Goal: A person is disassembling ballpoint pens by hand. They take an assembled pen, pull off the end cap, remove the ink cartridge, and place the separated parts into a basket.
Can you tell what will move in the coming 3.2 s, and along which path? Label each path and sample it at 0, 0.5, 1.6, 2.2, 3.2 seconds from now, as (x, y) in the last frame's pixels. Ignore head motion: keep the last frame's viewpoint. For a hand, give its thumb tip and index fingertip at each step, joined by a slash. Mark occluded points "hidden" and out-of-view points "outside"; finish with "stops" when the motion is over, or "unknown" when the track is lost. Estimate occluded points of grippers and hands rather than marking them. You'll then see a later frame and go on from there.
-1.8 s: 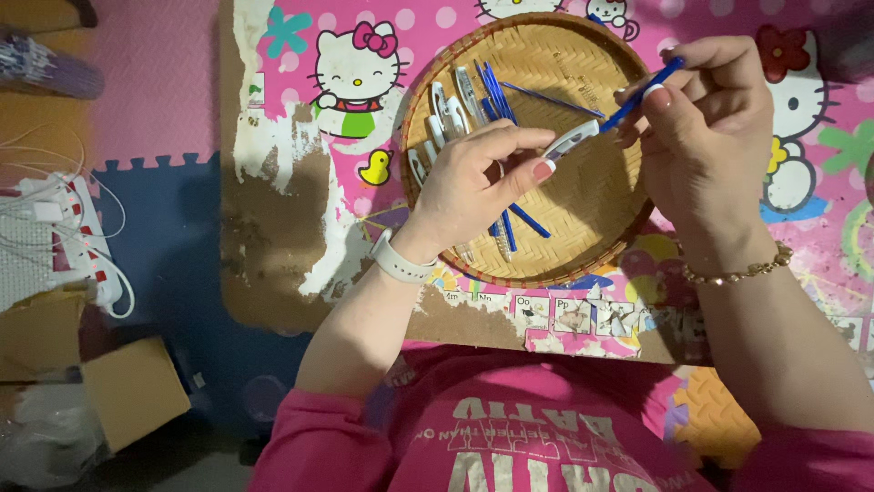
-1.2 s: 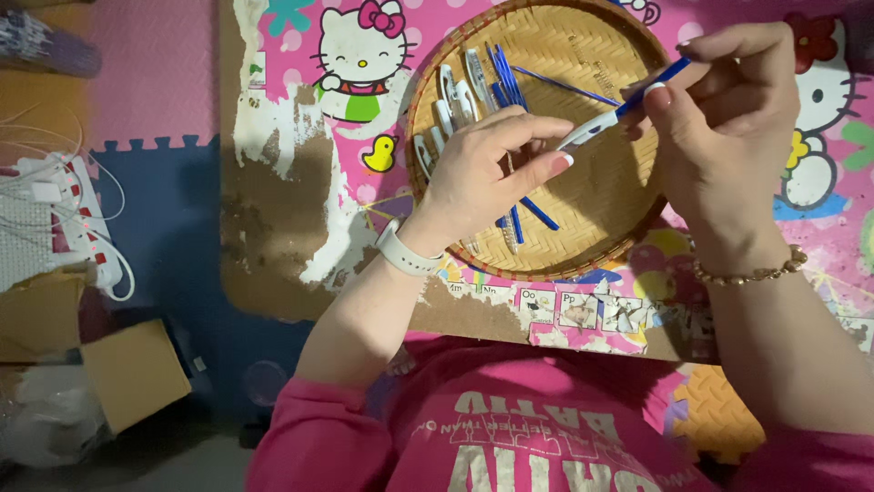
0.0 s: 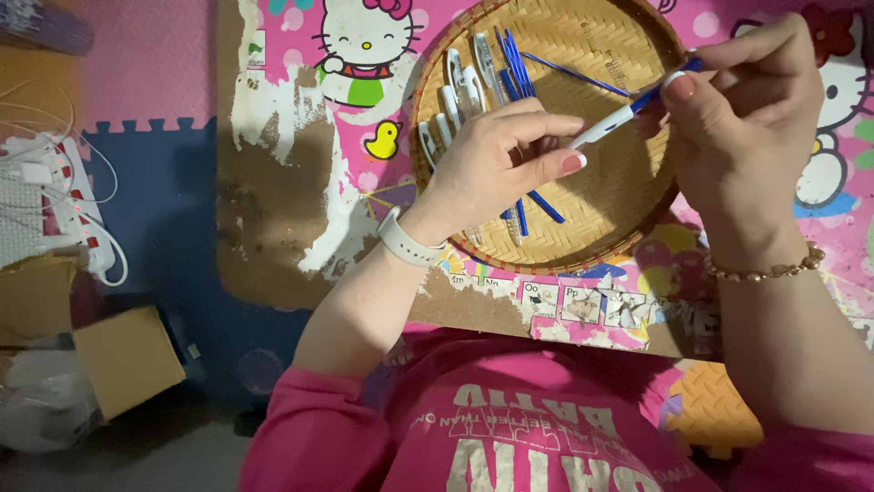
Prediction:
blue pen end plunger: (664, 85) (659, 90) (648, 85) (657, 84) (642, 89)
right hand: (673, 73)/(715, 64) (666, 74)/(708, 76) (655, 74)/(686, 69) (675, 73)/(697, 62) (655, 86)/(677, 76)

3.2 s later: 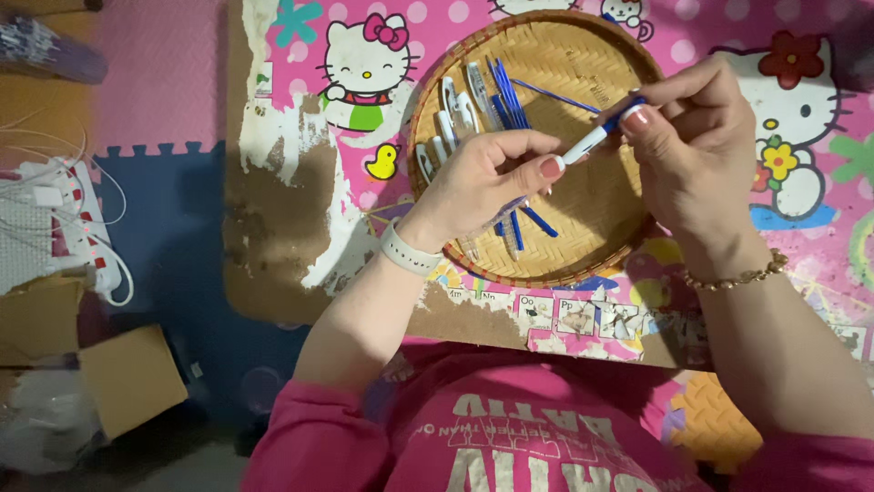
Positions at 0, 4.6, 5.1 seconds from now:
left hand: (557, 168)/(571, 158) (558, 169)/(579, 151) (513, 127)/(536, 125)

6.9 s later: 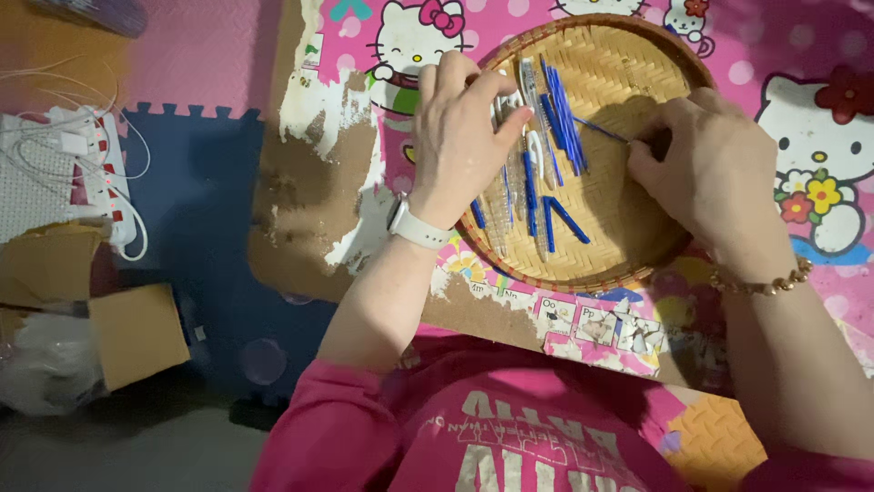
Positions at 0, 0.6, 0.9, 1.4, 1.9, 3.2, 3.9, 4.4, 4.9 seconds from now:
thin blue ink cartridge: (612, 134) (630, 120) (639, 109) (642, 107) (635, 113) (742, 75) (669, 89) (665, 97) (779, 82)
clear pen barrel with white clip: hidden hidden hidden hidden hidden (598, 128) (579, 107) (583, 110) (592, 121)
left hand: (530, 113)/(507, 95) (549, 142)/(523, 106) (551, 134)/(522, 111) (554, 147)/(514, 125) (554, 149)/(518, 134) (586, 135)/(593, 127) (568, 115)/(574, 106) (572, 120)/(579, 110) (581, 131)/(590, 117)
right hand: (639, 144)/(662, 140) (644, 127)/(647, 122) (648, 106)/(652, 98) (646, 103)/(647, 92) (640, 105)/(636, 96) (802, 56)/(794, 30) (668, 92)/(677, 97) (651, 106)/(676, 107) (675, 82)/(680, 76)

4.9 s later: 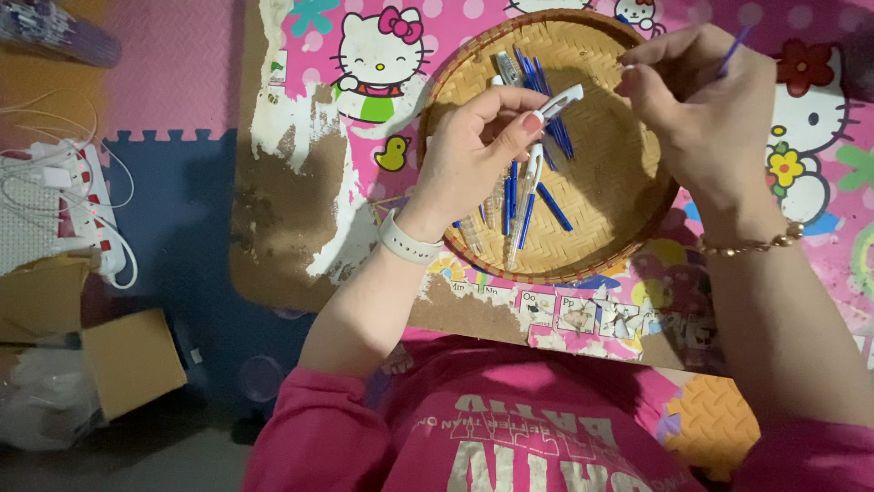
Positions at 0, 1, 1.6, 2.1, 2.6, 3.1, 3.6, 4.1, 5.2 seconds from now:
thin blue ink cartridge: (728, 59) (667, 123) (668, 127) (666, 96) (627, 116) (597, 114) (735, 62) (733, 78) (748, 87)
clear pen barrel with white clip: (549, 112) (557, 125) (554, 121) (548, 109) (533, 95) (533, 95) (549, 107) (562, 131) (567, 142)
thin blue ink cartridge: hidden hidden hidden hidden hidden hidden (669, 53) (693, 40) (657, 53)
left hand: (539, 123)/(547, 109) (545, 134)/(557, 117) (543, 128)/(554, 114) (538, 122)/(550, 103) (523, 111)/(531, 97) (521, 108)/(529, 95) (537, 122)/(546, 105) (552, 140)/(562, 128) (560, 151)/(567, 139)
right hand: (627, 67)/(631, 61) (603, 102)/(596, 81) (608, 103)/(598, 55) (608, 119)/(610, 107) (582, 134)/(603, 129) (574, 143)/(608, 150) (646, 88)/(651, 99) (629, 87)/(638, 96) (622, 82)/outside

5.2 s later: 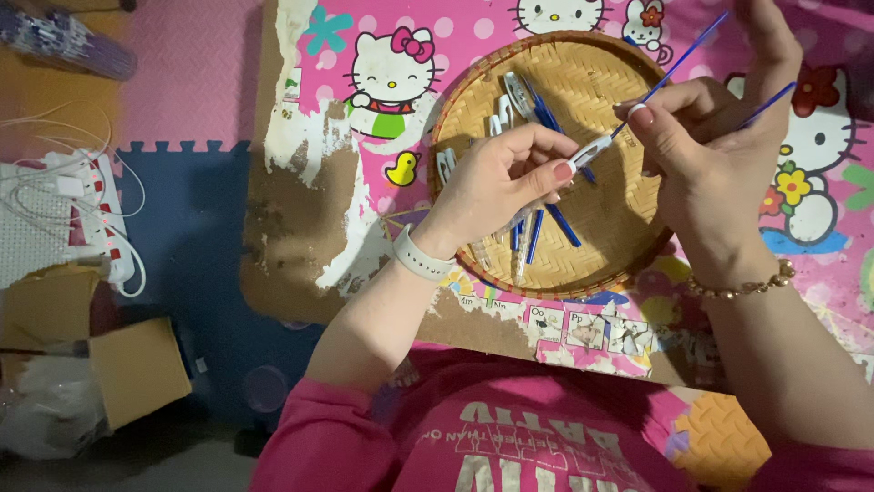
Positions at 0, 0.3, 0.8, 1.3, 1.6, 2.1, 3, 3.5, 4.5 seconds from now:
thin blue ink cartridge: (758, 112) (755, 116) (707, 133) (708, 134) (696, 96) (600, 130) stops
clear pen barrel with white clip: (576, 161) (580, 166) (572, 158) (574, 158) (552, 132) (547, 126) (564, 143) (573, 152) (579, 164)
thin blue ink cartridge: (666, 77) (669, 79) (541, 197) (539, 198) (523, 179) (514, 179) hidden hidden hidden
blue pen end plunger: (563, 224) (563, 224) (563, 224) (563, 224) (563, 224) (558, 215) (646, 93) (656, 95) (638, 106)
left hand: (570, 170)/(576, 158) (574, 175)/(578, 163) (567, 166)/(572, 153) (569, 165)/(573, 151) (546, 141)/(552, 125) (540, 135)/(544, 122) (557, 156)/(563, 139) (563, 163)/(573, 149) (569, 191)/(591, 141)
right hand: (631, 104)/(745, 4) (640, 105)/(726, 32) (614, 112)/(630, 126) (749, 58)/(675, 105) (635, 111)/(634, 105) (553, 232)/(585, 220) (653, 105)/(634, 79) (653, 101)/(655, 94) (635, 108)/(661, 80)

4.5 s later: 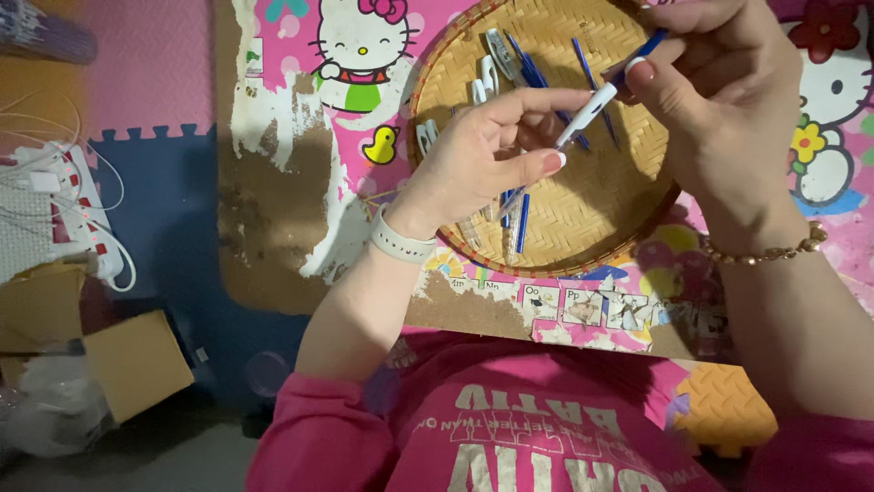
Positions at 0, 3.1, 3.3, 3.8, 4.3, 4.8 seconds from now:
thin blue ink cartridge: (595, 90) (595, 90) (595, 90) (595, 90) (598, 80) (655, 65)
clear pen barrel with white clip: (520, 183) (520, 183) (520, 183) (520, 183) (520, 181) (536, 149)
left hand: (561, 160)/(584, 102) (571, 160)/(583, 119) (546, 115)/(555, 93) (530, 111)/(533, 95) (539, 149)/(507, 148) (545, 148)/(523, 145)
right hand: (633, 60)/(663, 24) outside (873, 93)/(866, 84) (603, 119)/(606, 93) (624, 122)/(607, 102) (625, 92)/(638, 96)

